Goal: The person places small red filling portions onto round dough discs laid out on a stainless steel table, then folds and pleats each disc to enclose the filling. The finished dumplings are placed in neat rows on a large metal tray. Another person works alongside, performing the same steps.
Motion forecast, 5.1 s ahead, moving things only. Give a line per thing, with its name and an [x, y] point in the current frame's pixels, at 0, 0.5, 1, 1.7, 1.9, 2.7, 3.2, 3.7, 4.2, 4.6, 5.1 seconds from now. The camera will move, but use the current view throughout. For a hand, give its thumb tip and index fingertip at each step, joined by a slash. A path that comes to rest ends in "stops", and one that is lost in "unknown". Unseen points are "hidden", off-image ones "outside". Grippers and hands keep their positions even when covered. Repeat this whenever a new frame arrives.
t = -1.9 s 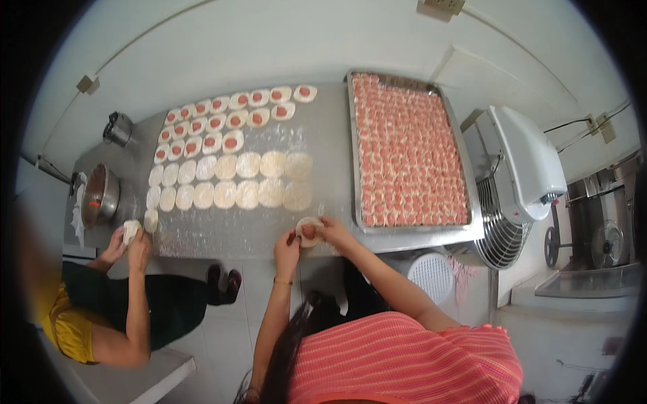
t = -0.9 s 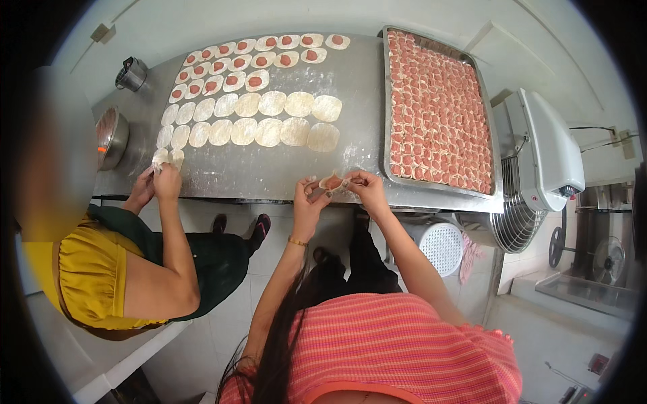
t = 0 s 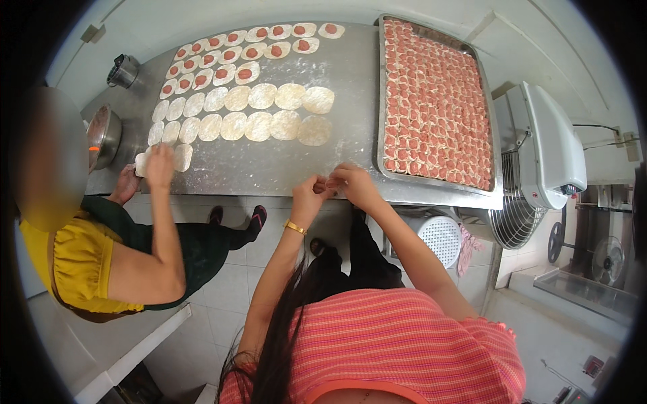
dough disc with red filling: [329, 185] [330, 182] [330, 179] [330, 176] [328, 177] [411, 36] [408, 37] [410, 38] [407, 39] [409, 36] hidden
left hand: [333, 190]/[326, 183] [332, 188]/[324, 181] [331, 186]/[326, 178] [325, 184]/[322, 176] [315, 185]/[314, 180] [303, 191]/[298, 184] [302, 188]/[295, 187] [304, 203]/[300, 200] [304, 216]/[301, 214] [306, 211]/[305, 210] [308, 213]/[305, 208]
right hand: [340, 185]/[333, 176] [342, 184]/[334, 176] [341, 179]/[332, 169] [337, 179]/[329, 162] [332, 179]/[326, 167] [415, 37]/[411, 31] [412, 41]/[408, 39] [412, 39]/[407, 36] [406, 36]/[403, 39] [407, 35]/[405, 38] [315, 50]/[317, 46]

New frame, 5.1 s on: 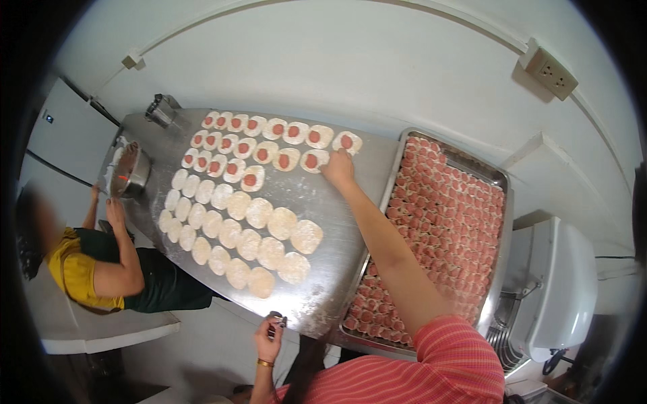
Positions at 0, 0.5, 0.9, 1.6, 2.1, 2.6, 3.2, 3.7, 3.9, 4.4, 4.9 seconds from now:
dough disc with red filling: [314, 161] [312, 177] [279, 306] [294, 323] [290, 321] [299, 322] [297, 328] [299, 329] stops
left hand: [278, 327]/[277, 323] [274, 305]/[272, 293] [275, 291]/[288, 286] [297, 314]/[301, 301] [293, 314]/[293, 309] [301, 316]/[299, 311] [307, 323]/[306, 311] [309, 323]/[306, 314] [311, 321]/[308, 311] [310, 319]/[306, 312] [309, 316]/[307, 309]
right hand: [325, 162]/[329, 156] [327, 170]/[320, 167] [304, 290]/[301, 278] [315, 316]/[312, 305] [315, 317]/[316, 304] [317, 317]/[317, 303] [317, 320]/[313, 315] [321, 320]/[318, 314] [321, 321]/[316, 311] [322, 323]/[316, 310] [316, 318]/[311, 308]

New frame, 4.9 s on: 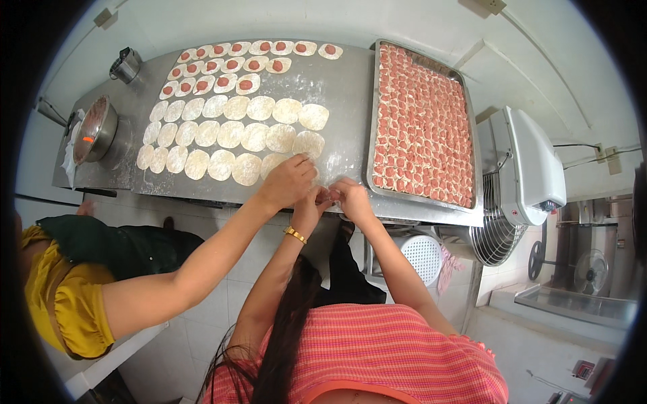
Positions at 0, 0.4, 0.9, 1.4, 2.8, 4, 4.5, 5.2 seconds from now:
dough disc with red filling: [333, 194] [333, 194] [326, 192] [429, 69] [413, 66] [402, 61] [404, 66] [405, 65]
left hand: [328, 201]/[325, 192] [327, 199]/[324, 191] [320, 199]/[317, 191] [341, 114]/[341, 107] [397, 65]/[393, 66] [394, 55]/[401, 50] [363, 71]/[371, 61] [335, 102]/[341, 95]
right hand: [338, 196]/[332, 185] [339, 198]/[333, 184] [336, 192]/[331, 186] [428, 76]/[428, 68] [414, 67]/[415, 65] [403, 63]/[405, 65] stops

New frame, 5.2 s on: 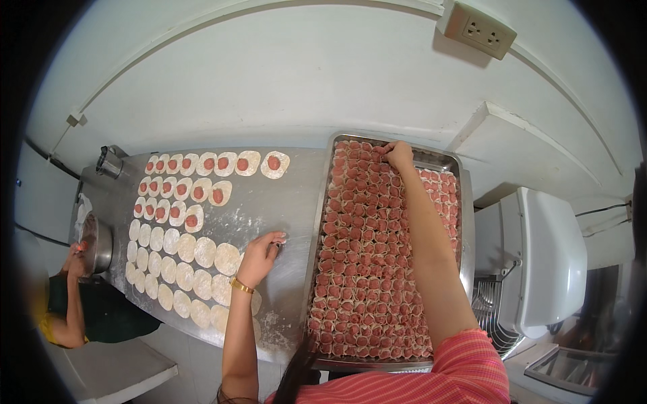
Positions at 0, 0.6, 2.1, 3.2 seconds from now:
dough disc with red filling: [274, 164] [274, 164] [265, 191] [270, 346]
left hand: [273, 247]/[281, 235] [281, 233]/[288, 223] [254, 194]/[260, 186] [265, 339]/[268, 328]
right hand: [384, 153]/[383, 152] [387, 152]/[383, 151] [380, 149]/[380, 148] [290, 341]/[287, 332]

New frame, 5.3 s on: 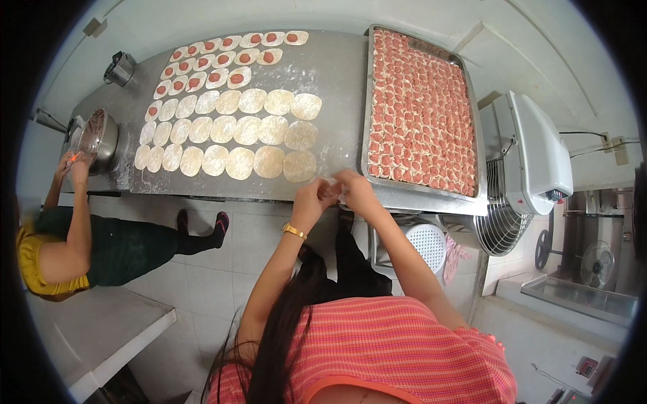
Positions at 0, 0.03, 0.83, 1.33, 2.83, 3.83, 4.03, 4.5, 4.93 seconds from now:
dough disc with red filling: [332, 189] [333, 188] [333, 184] [334, 181] [407, 49] hidden hidden hidden hidden
dough disc with red filling: [269, 57] [269, 57] [269, 57] [269, 57] [260, 63] [290, 53] [326, 83] [318, 184] [324, 188]
left hand: [335, 195]/[326, 188] [334, 195]/[325, 188] [329, 188]/[325, 179] [323, 183]/[320, 177] [258, 70]/[252, 77] [279, 62]/[281, 56] [306, 90]/[310, 83] [305, 189]/[309, 178] [313, 189]/[313, 186]
right hand: [344, 188]/[335, 179] [345, 187]/[336, 179] [344, 187]/[336, 176] [341, 182]/[334, 169] [411, 51]/[407, 50] [401, 44]/[397, 40] [353, 82]/[344, 83] [332, 184]/[327, 179] [332, 190]/[328, 181]

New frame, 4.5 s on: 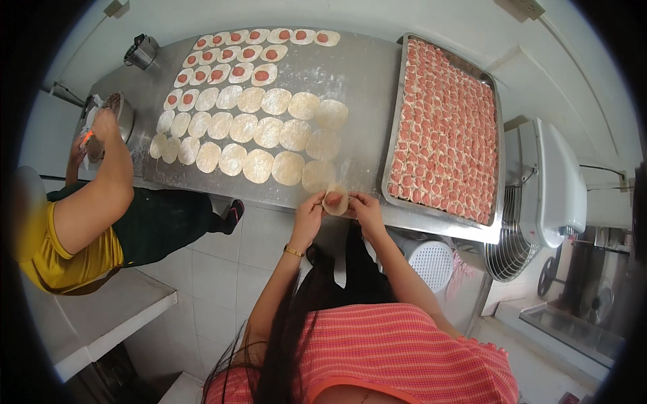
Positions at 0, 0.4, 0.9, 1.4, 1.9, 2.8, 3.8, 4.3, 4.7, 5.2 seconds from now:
dough disc with red filling: [335, 199] [340, 209] [343, 208] [343, 203] [346, 204] [350, 199] [469, 85] [453, 63] [443, 61] [444, 61]
left hand: [322, 202]/[327, 192] [330, 205]/[330, 201] [333, 208]/[331, 201] [341, 206]/[336, 193] [344, 207]/[341, 201] [348, 204]/[341, 196] [319, 182]/[318, 178] [310, 159]/[309, 156] [334, 160]/[334, 152] [335, 171]/[335, 162]
right hand: [349, 200]/[344, 194] [348, 208]/[346, 197] [352, 210]/[351, 197] [355, 202]/[349, 189] [357, 202]/[350, 190] [362, 197]/[356, 187] [464, 90]/[465, 82] [450, 64]/[450, 65] [437, 64]/[441, 68] [441, 68]/[438, 63]

